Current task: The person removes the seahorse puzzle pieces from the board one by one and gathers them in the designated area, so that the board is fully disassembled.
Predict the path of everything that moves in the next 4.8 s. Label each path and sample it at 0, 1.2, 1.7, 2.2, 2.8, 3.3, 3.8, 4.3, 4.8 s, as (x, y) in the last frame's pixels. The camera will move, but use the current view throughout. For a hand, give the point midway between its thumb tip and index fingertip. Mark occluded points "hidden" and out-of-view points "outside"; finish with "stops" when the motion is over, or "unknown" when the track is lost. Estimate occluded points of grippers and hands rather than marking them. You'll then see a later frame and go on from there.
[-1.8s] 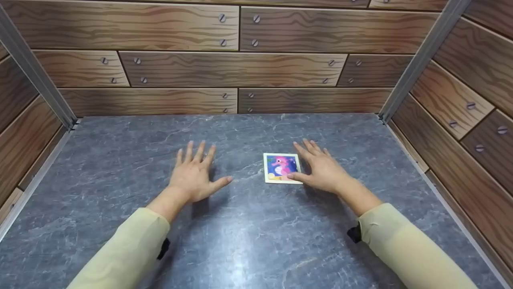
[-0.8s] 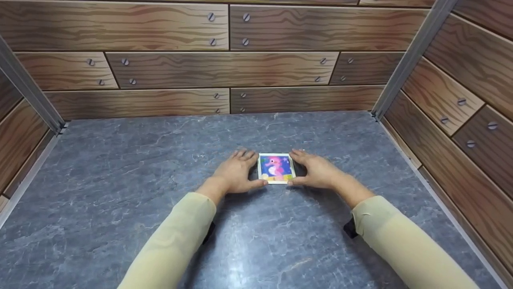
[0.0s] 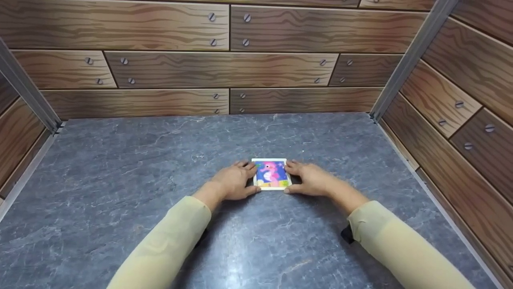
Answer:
seahorse puzzle board: (271, 174) (245, 197) (242, 202) stops
blue and green corner puzzle piece: (260, 165) (233, 187) (228, 192) stops
pink seahorse head puzzle piece: (270, 166) (244, 187) (240, 192) stops
left hand: (267, 180) (240, 204) (236, 213) (233, 215) unknown
right hand: (291, 181) (267, 202) (263, 207) (262, 209) (262, 202) (248, 186) (237, 191) stops

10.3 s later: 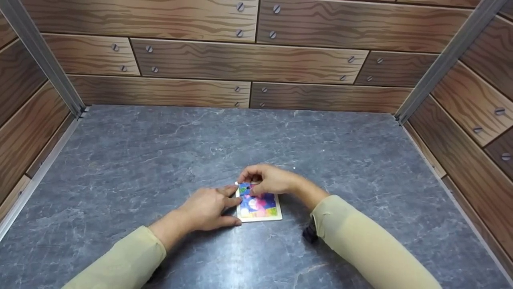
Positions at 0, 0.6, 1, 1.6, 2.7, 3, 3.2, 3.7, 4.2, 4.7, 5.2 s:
blue and green corner puzzle piece: (244, 189) (244, 188) (244, 189) (245, 184) (277, 163) (283, 161) (286, 160) (291, 160) stops
right hand: (253, 192) (251, 193) (251, 192) (253, 186) (286, 167) (292, 165) (295, 165) stops

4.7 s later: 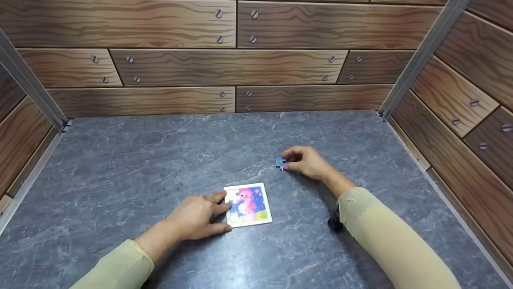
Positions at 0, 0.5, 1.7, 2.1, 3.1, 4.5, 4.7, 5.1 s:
right hand: (289, 165) (288, 166) (291, 164) (284, 162) (250, 192) (250, 196) stops

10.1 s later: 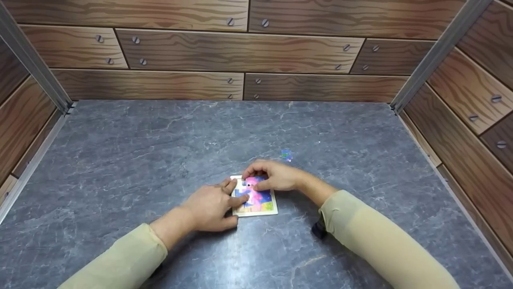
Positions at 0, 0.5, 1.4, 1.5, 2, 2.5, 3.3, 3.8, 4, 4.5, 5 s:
left hand: (252, 209) (252, 209) (252, 209) (253, 209) (255, 209) (264, 206) (257, 207) stops

